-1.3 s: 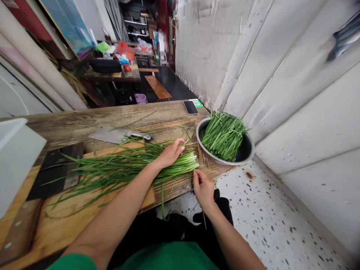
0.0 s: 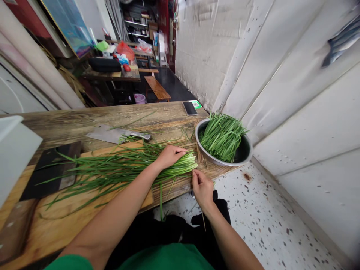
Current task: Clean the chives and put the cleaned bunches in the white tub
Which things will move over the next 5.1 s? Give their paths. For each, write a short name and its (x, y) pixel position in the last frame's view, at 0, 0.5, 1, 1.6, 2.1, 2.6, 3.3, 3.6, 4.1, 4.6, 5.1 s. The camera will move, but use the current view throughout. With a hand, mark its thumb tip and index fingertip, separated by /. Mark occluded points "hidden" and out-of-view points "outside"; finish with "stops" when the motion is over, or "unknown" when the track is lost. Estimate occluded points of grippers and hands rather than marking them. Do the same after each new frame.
left hand: (185, 153)/(188, 152) (185, 154)/(189, 153) (176, 148)/(178, 147) (177, 143)/(178, 142) (145, 117)/(147, 119) (105, 134)/(65, 117) (169, 151)/(170, 153) (183, 152)/(185, 152) stops

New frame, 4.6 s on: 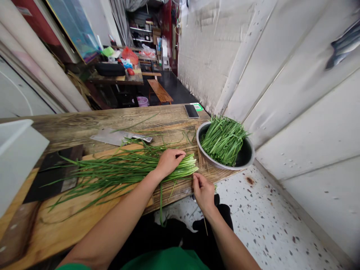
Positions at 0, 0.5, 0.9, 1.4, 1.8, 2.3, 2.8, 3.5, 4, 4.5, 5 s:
bunch of long green chives on a skewer: (143, 167) (142, 167) (141, 168) (141, 169) (141, 169) (141, 168) (138, 177) (140, 172) (34, 133) hidden (236, 26)
left hand: (184, 155)/(187, 156) (184, 156)/(188, 155) (185, 156)/(189, 155) (185, 156)/(189, 155) (185, 157)/(189, 156) (188, 156)/(190, 153) (180, 158)/(181, 163) (162, 171)/(170, 155) (66, 168)/(104, 145) (117, 157)/(123, 153) (131, 155)/(134, 153)
right hand: (196, 178)/(193, 175) (196, 178)/(192, 176) (196, 178)/(192, 176) (196, 178)/(192, 176) (195, 178)/(192, 176) (196, 179)/(192, 176) (194, 181)/(191, 175) (180, 173)/(181, 166) (89, 98)/(102, 107) unknown

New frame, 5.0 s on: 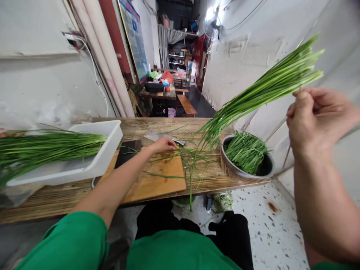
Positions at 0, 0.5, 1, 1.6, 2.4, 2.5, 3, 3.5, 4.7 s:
bunch of long green chives on a skewer: (262, 89) (234, 132) (222, 150) (227, 151) (225, 155) (225, 155) (225, 155) (226, 155) (229, 156)
left hand: (175, 149)/(176, 148) (190, 132)/(189, 131) (244, 124)/(243, 122) (257, 129)/(254, 130) (259, 131)/(257, 132) (260, 131)/(257, 132) (259, 130)/(255, 132) (257, 132)/(253, 133) (262, 138)/(261, 138)
right hand: (305, 94)/(292, 94) (276, 136)/(270, 134) (255, 159)/(247, 160) (260, 162)/(253, 165) (261, 164)/(253, 166) (261, 164)/(253, 165) (262, 165)/(254, 164) (262, 165)/(254, 163) (265, 168)/(255, 167)

